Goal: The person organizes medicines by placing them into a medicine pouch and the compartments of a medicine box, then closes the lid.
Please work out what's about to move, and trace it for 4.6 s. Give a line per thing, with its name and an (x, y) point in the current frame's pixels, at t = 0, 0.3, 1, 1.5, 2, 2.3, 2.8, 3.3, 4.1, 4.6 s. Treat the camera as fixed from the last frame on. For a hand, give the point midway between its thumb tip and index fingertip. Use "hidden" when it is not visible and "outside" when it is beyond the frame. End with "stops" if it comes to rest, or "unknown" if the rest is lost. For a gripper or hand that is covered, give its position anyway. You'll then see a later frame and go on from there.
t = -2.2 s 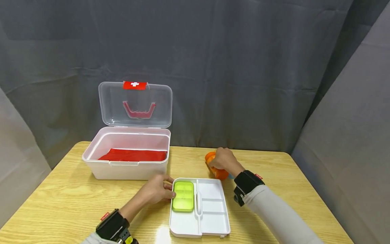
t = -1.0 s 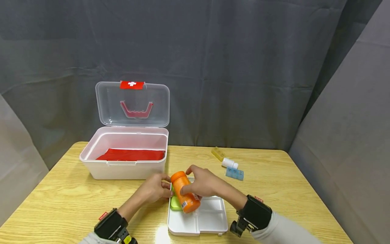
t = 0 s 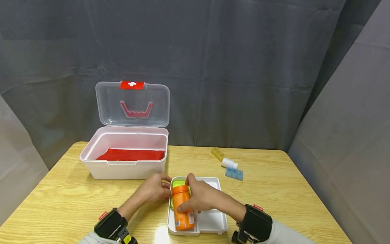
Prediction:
blue pill organizer: (234, 174) (234, 174) (234, 174) (231, 173) (230, 173) (229, 175) (214, 180) (208, 209) (213, 220) (214, 220)
right hand: (188, 196) (191, 198) (204, 175) (229, 164) (237, 171) (237, 174) (221, 180) (217, 207) (215, 211) (232, 166)

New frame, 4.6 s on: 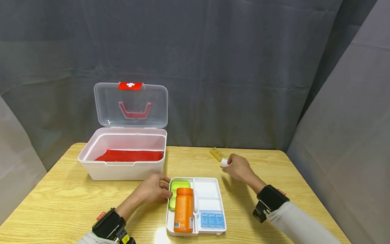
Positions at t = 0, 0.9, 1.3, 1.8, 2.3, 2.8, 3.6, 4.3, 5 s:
small white bottle: (225, 163) (223, 166) (208, 184) (206, 201) (206, 203) stops
right hand: (230, 166) (228, 166) (215, 184) (214, 200) (212, 199) (219, 162) (224, 148) (225, 154) (220, 155)

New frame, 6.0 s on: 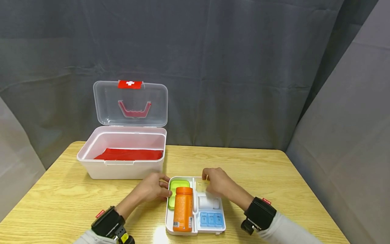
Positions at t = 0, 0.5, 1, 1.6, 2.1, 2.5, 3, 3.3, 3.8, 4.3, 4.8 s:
left hand: (178, 187) (178, 187) (178, 187) (191, 172) (211, 185) (207, 190) (206, 192) (207, 191) (206, 190) (207, 192) (207, 195)
right hand: (212, 183) (211, 183) (214, 179) (222, 183) (222, 187) (222, 188) stops

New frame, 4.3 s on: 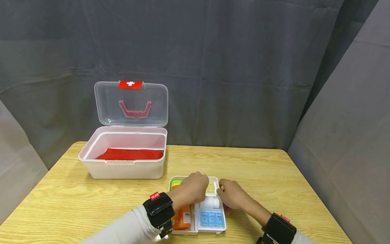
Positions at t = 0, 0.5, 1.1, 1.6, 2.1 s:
orange pill bottle: (182, 216) (182, 216) (182, 215) (179, 205) (181, 184)
blue pill organizer: (211, 219) (211, 219) (211, 218) (210, 209) (212, 191)
small white bottle: (209, 203) (209, 203) (210, 202) (211, 193) (214, 176)
yellow pill organizer: (210, 187) (210, 187) (211, 188) (209, 178) (212, 162)
white compartment tray: (197, 206) (198, 208) (197, 206) (197, 197) (199, 178)
left hand: (207, 192) (207, 194) (207, 193) (206, 184) (210, 163)
right hand: (222, 188) (222, 190) (223, 189) (225, 180) (228, 163)

